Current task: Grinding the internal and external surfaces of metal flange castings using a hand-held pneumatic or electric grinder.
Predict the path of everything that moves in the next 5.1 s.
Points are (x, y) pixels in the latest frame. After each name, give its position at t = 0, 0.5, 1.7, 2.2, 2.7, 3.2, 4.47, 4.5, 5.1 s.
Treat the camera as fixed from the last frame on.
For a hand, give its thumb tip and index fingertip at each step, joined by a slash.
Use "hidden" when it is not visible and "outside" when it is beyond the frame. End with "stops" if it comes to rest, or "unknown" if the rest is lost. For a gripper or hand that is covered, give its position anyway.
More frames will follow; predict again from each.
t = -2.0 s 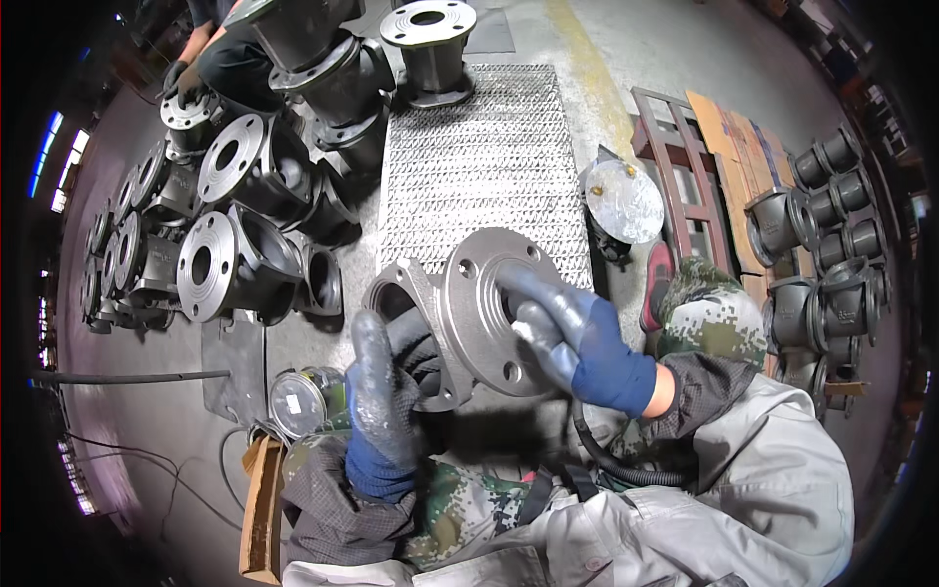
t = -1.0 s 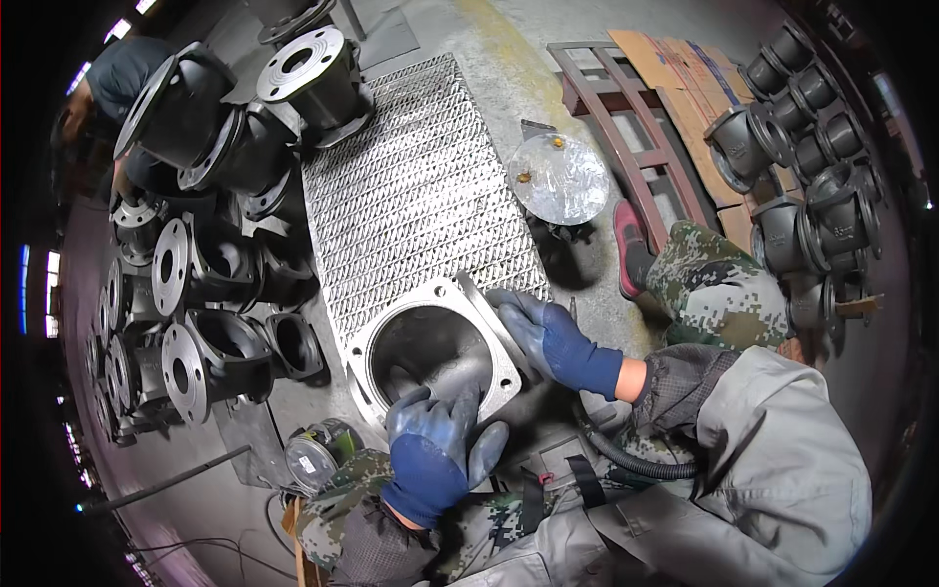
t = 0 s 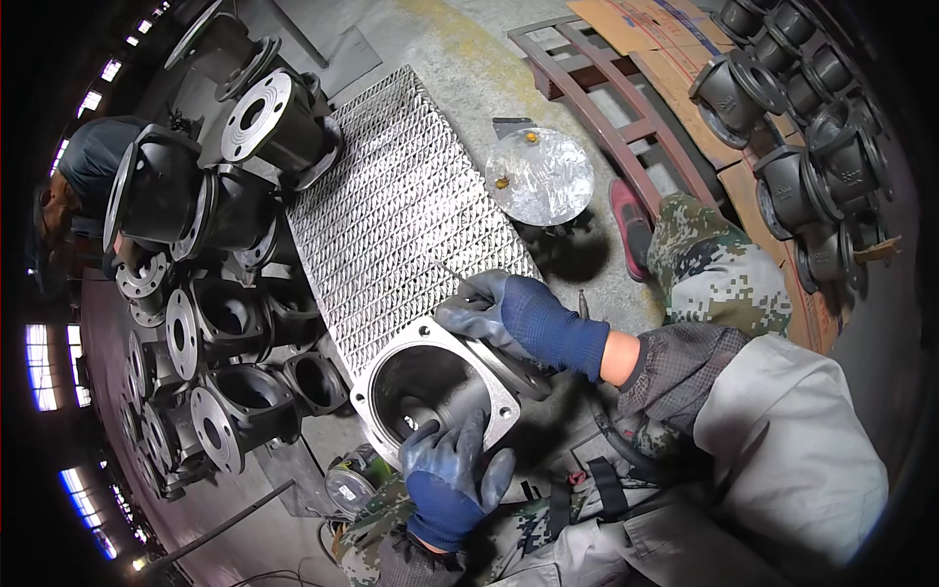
gray flanged metal valve casting: (439, 390) (432, 389) (406, 360) (422, 362) (426, 372) (422, 375) stops
thin metal scraper with black taped handle: (467, 283) hidden (487, 279) (528, 332) (591, 311) (494, 263) (435, 263) (433, 265) (440, 262)
left hand: (498, 453)/(479, 411) (457, 475)/(454, 468) (324, 395)/(350, 368) (339, 370)/(367, 355) (355, 390)/(345, 363) stops
right hand: (439, 320)/(466, 303) (474, 313)/(476, 304) (471, 291)/(469, 311) (509, 336)/(501, 347) (578, 320)/(575, 325) (530, 277)/(496, 255) (445, 303)/(417, 303) (441, 304)/(414, 304) (449, 330)/(457, 327)

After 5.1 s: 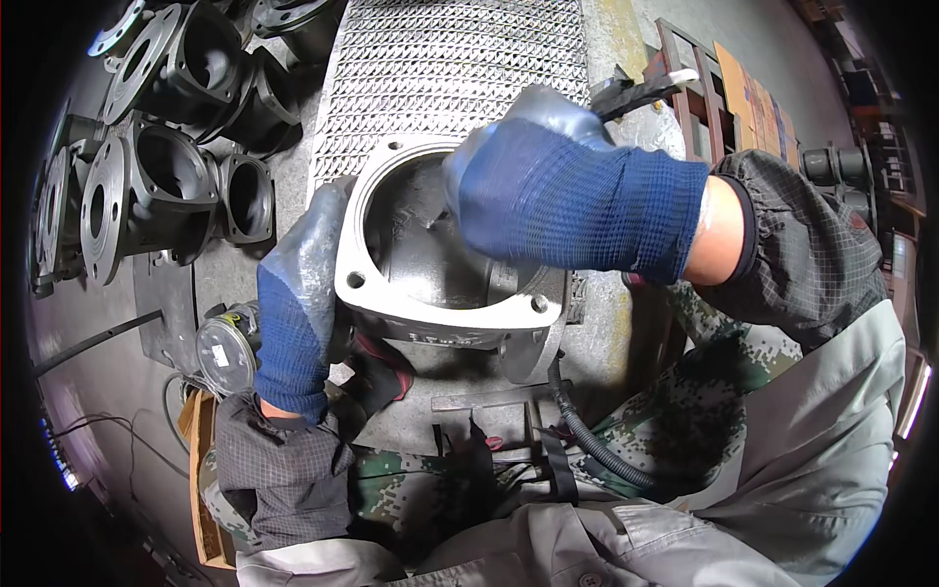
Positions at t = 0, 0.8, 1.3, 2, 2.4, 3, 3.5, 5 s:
thin metal scraper with black taped handle: (560, 135) (576, 104) (569, 132) (507, 153) (513, 147) (517, 153) (511, 156) (522, 163)
left hand: (343, 234)/(354, 174) (331, 238)/(349, 183) (324, 225)/(337, 192) (317, 234)/(314, 186) (322, 236)/(320, 191) (327, 239)/(327, 185) (318, 234)/(329, 188) (352, 253)/(319, 182)
right hand: (513, 215)/(519, 218) (498, 167)/(506, 164) (564, 229)/(565, 229) (452, 232)/(460, 232) (465, 219)/(479, 220) (470, 232)/(473, 232) (458, 220)/(468, 223) (461, 229)/(466, 235)

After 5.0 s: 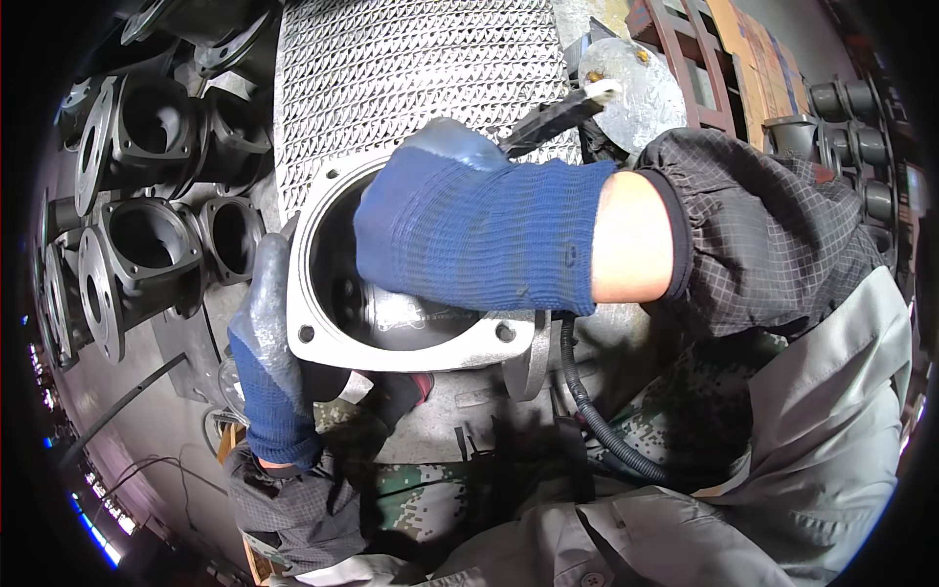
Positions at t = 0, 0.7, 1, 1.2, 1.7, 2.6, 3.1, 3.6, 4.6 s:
gray flanged metal valve casting: (409, 282) (410, 280) (407, 281) (407, 281) (410, 279) (405, 284) (407, 281) (414, 273) (395, 257)
thin metal scraper with black taped handle: (484, 161) (478, 166) (478, 157) (476, 147) (479, 152) (471, 158) (461, 159) (613, 120) (510, 342)
left hand: (324, 294)/(279, 228) (320, 289)/(281, 228) (297, 289)/(274, 237) (302, 294)/(273, 237) (311, 293)/(276, 234) (310, 298)/(273, 237) (301, 296)/(272, 236) (335, 292)/(306, 224) (408, 269)/(387, 264)
right hand: (428, 250)/(436, 253) (421, 252)/(427, 254) (413, 245)/(422, 243) (441, 257)/(438, 251) (427, 256)/(434, 256) (421, 242)/(427, 238) (431, 253)/(441, 248) (648, 138)/(593, 96) (512, 361)/(517, 367)

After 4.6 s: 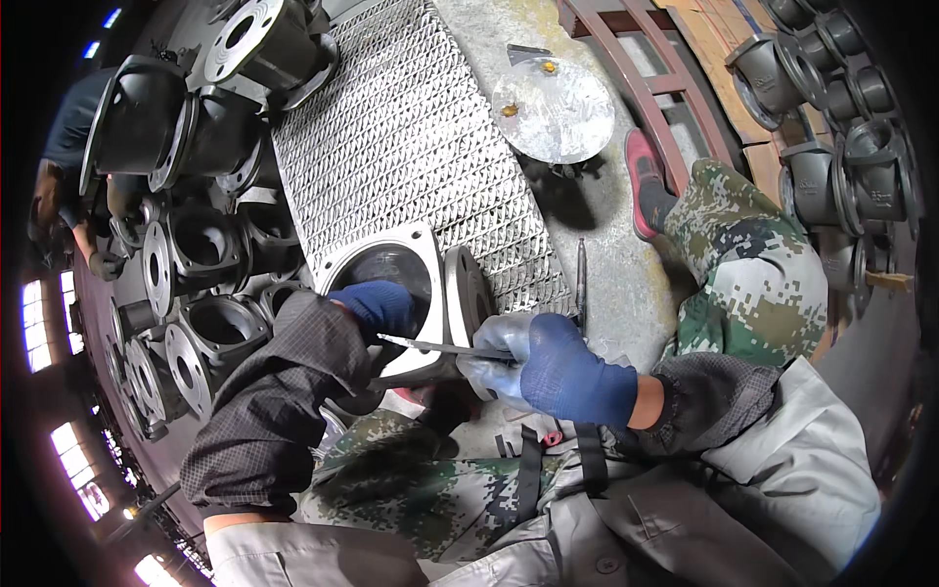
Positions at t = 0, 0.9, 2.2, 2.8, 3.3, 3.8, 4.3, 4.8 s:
gray flanged metal valve casting: (403, 304) (399, 301) (387, 326) (386, 351) (397, 345) (408, 345) stops
thin metal scraper with black taped handle: (477, 352) (492, 303) (523, 307) (533, 322) (469, 276) (510, 231) (502, 222) (510, 223)
left hand: (414, 311)/(399, 310) (311, 329)/(318, 300) (350, 382)/(334, 352) (324, 407)/(321, 389) (331, 379)/(296, 341) (333, 380)/(306, 340) (336, 378)/(306, 338) (333, 377)/(306, 331)
right hand: (479, 367)/(487, 371) (468, 332)/(489, 344) (488, 334)/(491, 348) (496, 351)/(501, 355) (502, 275)/(458, 243) (463, 290)/(450, 280) (463, 295)/(457, 281) (468, 300)/(463, 284)

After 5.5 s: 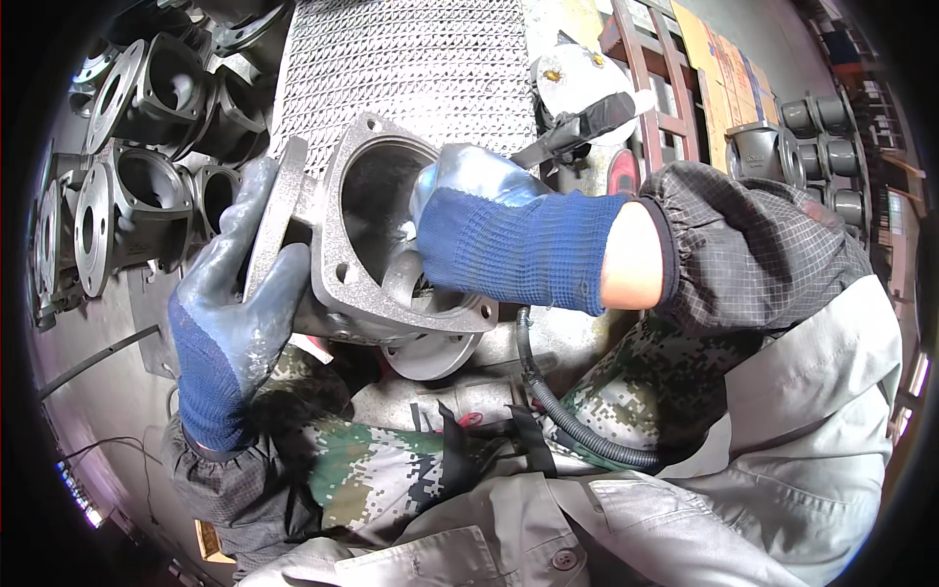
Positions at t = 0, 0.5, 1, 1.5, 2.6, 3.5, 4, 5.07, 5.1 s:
gray flanged metal valve casting: (393, 247) (376, 252) (376, 250) (388, 244) (391, 244) (394, 241) (373, 253) (378, 243) (377, 242)
thin metal scraper with black taped handle: (521, 161) (499, 137) (493, 140) (553, 126) (539, 140) (551, 116) (504, 145) (536, 95) (535, 95)
left hand: (288, 255)/(270, 195) (272, 265)/(251, 209) (277, 260)/(258, 199) (271, 251)/(263, 196) (287, 246)/(267, 181) (293, 245)/(274, 189) (271, 260)/(252, 198) (266, 249)/(260, 198) (265, 248)/(259, 197)
right hand: (483, 243)/(486, 235) (441, 231)/(449, 228) (434, 235)/(436, 224) (466, 202)/(471, 185) (466, 215)/(458, 200) (474, 199)/(484, 189) (440, 266)/(444, 228) (465, 220)/(470, 204) (465, 218)/(469, 203)

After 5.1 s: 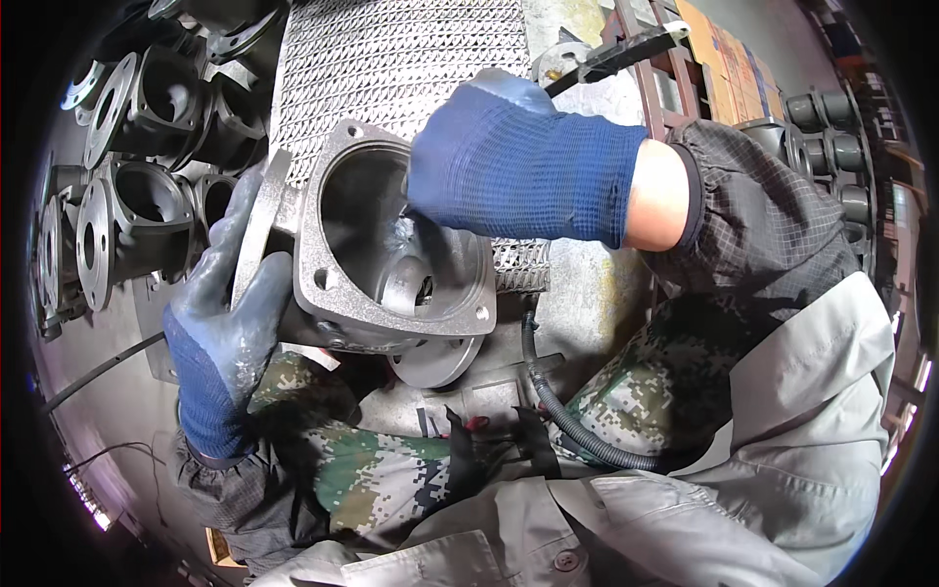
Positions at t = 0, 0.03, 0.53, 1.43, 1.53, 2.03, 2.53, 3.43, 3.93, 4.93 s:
gray flanged metal valve casting: (381, 254) (381, 254) (379, 252) (374, 254) (399, 244) (367, 253) (344, 261) (379, 274) (381, 278) (297, 299)
thin metal scraper with black taped handle: (543, 97) (542, 97) (529, 111) (500, 147) (509, 148) (564, 156) (588, 170) (595, 144) (595, 133) (460, 312)
left hand: (268, 264)/(261, 210) (267, 263)/(260, 210) (263, 264)/(251, 220) (254, 280)/(239, 219) (284, 262)/(272, 205) (246, 296)/(238, 230) (243, 322)/(227, 270) (309, 342)/(252, 263) (288, 345)/(265, 291) (277, 377)/(248, 340)
right hand: (471, 228)/(476, 211) (471, 227)/(475, 211) (427, 217)/(440, 213) (387, 277)/(392, 262) (407, 267)/(408, 257) (602, 172)/(548, 135) (628, 195)/(588, 148) (656, 176)/(606, 138) (616, 165)/(589, 133) (450, 344)/(447, 353)

